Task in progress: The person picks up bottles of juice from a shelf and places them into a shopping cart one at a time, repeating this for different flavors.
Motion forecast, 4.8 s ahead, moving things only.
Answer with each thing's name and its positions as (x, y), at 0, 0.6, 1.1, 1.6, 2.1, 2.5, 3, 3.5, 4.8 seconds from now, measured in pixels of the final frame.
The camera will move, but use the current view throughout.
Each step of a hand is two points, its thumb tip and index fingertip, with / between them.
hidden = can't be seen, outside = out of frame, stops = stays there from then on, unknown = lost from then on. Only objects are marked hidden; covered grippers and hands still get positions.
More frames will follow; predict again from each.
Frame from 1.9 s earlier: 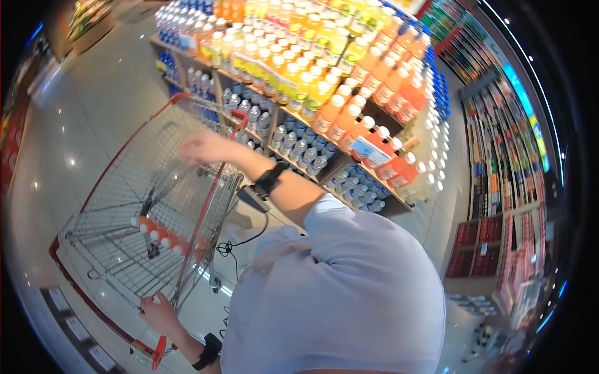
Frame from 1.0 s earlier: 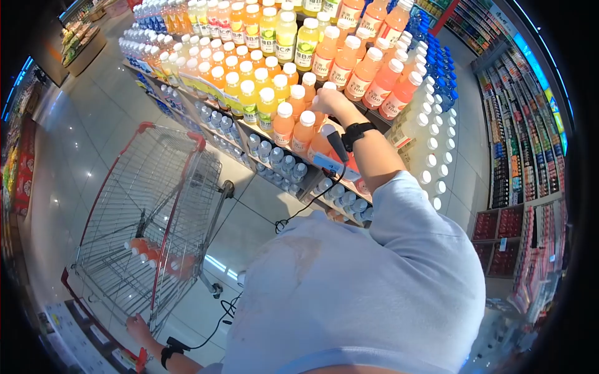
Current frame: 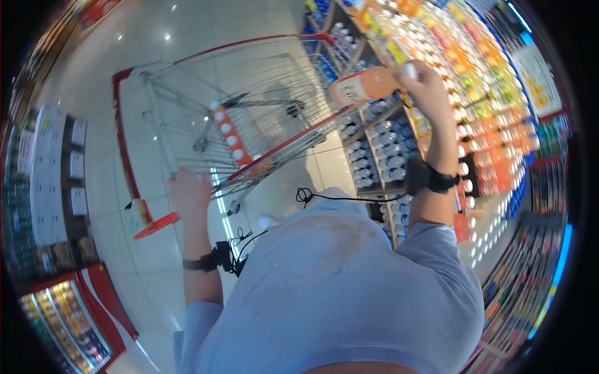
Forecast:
peach juice bottle: (367, 86) (252, 133) (249, 148) (248, 140) stops
peach juice bottle: (457, 134) (457, 134) (457, 134) (457, 134) (457, 134) (456, 135) (495, 141) (398, 73) (241, 134)
right hand: (396, 76)/(400, 74) (249, 132)/(252, 128) (244, 146)/(254, 142) (330, 75)/(326, 76) (469, 126)/(471, 127) (460, 131)/(462, 131) (501, 140)/(507, 145) (432, 65)/(434, 67) (241, 130)/(243, 124)

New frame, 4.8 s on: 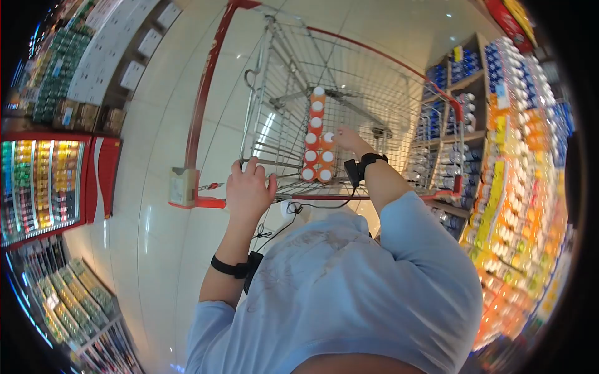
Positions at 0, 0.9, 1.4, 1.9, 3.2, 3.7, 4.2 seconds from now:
peach juice bottle: hidden (477, 299) (472, 289) (484, 329) (328, 126) stops
left hand: (271, 177)/(260, 173) (275, 181)/(262, 175) (261, 165)/(250, 161) (265, 172)/(254, 160) (270, 174)/(260, 170) (272, 179)/(259, 172) (272, 183)/(257, 174)
right hand: (330, 139)/(335, 131) (492, 291)/(494, 292) (479, 292)/(481, 292) (490, 334)/(492, 335) (326, 125)/(332, 119) (343, 117)/(349, 111) (451, 207)/(450, 204)

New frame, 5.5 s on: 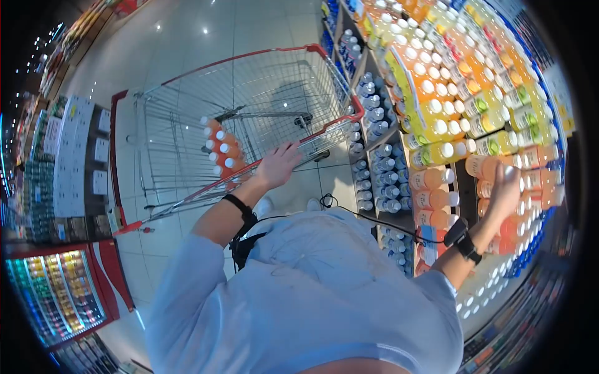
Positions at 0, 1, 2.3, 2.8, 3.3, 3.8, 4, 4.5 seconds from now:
peach juice bottle: (487, 168) (225, 127) hidden hidden hidden hidden hidden (224, 125)
yellow juice bottle: (459, 149) (459, 149) (459, 149) (459, 149) (463, 144) (453, 148) (467, 153) (412, 78)
left hand: (290, 169)/(300, 155) (244, 177)/(246, 161) (300, 175)/(304, 152) (352, 186)/(359, 171) (373, 178)/(377, 168) (352, 180)/(354, 170) (347, 178)/(348, 170) (309, 165)/(308, 157)
right hand: (499, 161)/(509, 168) (223, 123)/(226, 116) (461, 218)/(464, 218) (474, 300)/(479, 300) (472, 162)/(471, 147) (462, 150)/(460, 144) (482, 151)/(482, 148) (422, 59)/(424, 48)

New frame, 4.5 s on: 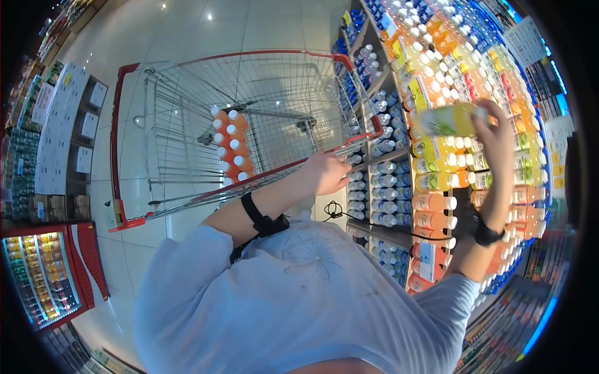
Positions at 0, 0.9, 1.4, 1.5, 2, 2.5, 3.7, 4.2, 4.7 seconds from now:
yellow juice bottle: (449, 121) (233, 109) stops
orange juice bottle: (463, 178) hidden hidden hidden (464, 180) (456, 180) (285, 91) (250, 112) (246, 102)
left hand: (344, 181)/(343, 172) (239, 162)/(240, 155) (264, 158)/(265, 151) (278, 158)/(279, 150) (355, 196)/(357, 185) (371, 221)/(374, 208) (277, 186)/(281, 176) (237, 171)/(242, 163) (237, 159)/(242, 153)
right hand: (472, 116)/(473, 106) (231, 106)/(230, 100) (241, 90)/(245, 86) (264, 83)/(266, 80) (473, 168)/(474, 166) (469, 178)/(469, 175) (280, 87)/(283, 75) (240, 108)/(240, 101) (240, 98)/(245, 91)

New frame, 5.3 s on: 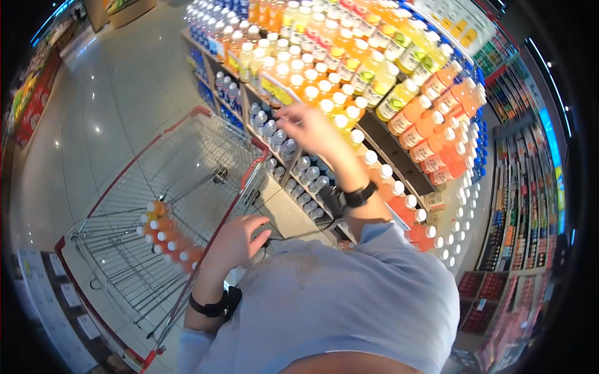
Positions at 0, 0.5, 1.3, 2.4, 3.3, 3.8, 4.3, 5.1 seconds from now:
yellow juice bottle: (354, 112) (355, 118) (242, 141) (163, 223) (170, 223) stops
orange juice bottle: hidden hidden hidden hidden (352, 115) (393, 94) (204, 221) (172, 243)
left hand: (267, 235)/(265, 222) (321, 231)/(318, 220) (230, 262)/(229, 250) (173, 279)/(174, 275) (294, 205)/(297, 201) (303, 196)/(302, 184) (216, 227)/(194, 203) (179, 236)/(168, 226)
right hand: (282, 126)/(279, 117) (350, 121)/(346, 109) (258, 131)/(256, 113) (153, 225)/(152, 220) (355, 104)/(356, 98) (396, 90)/(400, 77) (205, 222)/(202, 201) (165, 257)/(163, 249)

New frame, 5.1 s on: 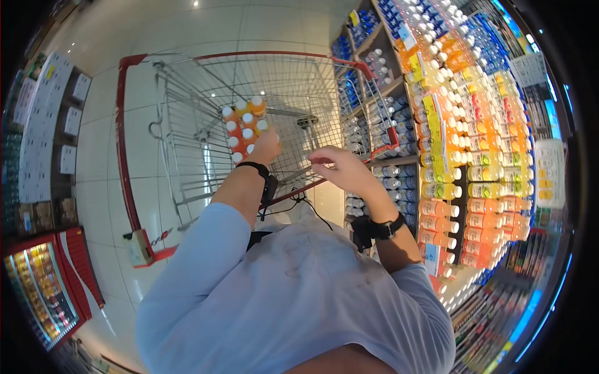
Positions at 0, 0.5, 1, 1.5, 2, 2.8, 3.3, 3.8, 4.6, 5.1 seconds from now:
yellow juice bottle: hidden hidden hidden (467, 166) (459, 162) (435, 147) (290, 153) hidden hidden hidden
left hand: (279, 149)/(274, 132) (278, 149)/(275, 142) (269, 172)/(267, 157) (285, 137)/(279, 128) (350, 151)/(344, 139) (364, 196)/(362, 186) (295, 203)/(291, 198) (280, 205)/(280, 203) (299, 190)/(295, 187) (316, 182)/(313, 178)
right hand: (316, 169)/(314, 159) (377, 187)/(377, 180) (438, 195)/(438, 191) (473, 166)/(474, 158) (460, 160)/(461, 156) (446, 151)/(450, 139) (289, 155)/(288, 148) (275, 169)/(275, 165) (347, 137)/(340, 131) (441, 147)/(437, 142)

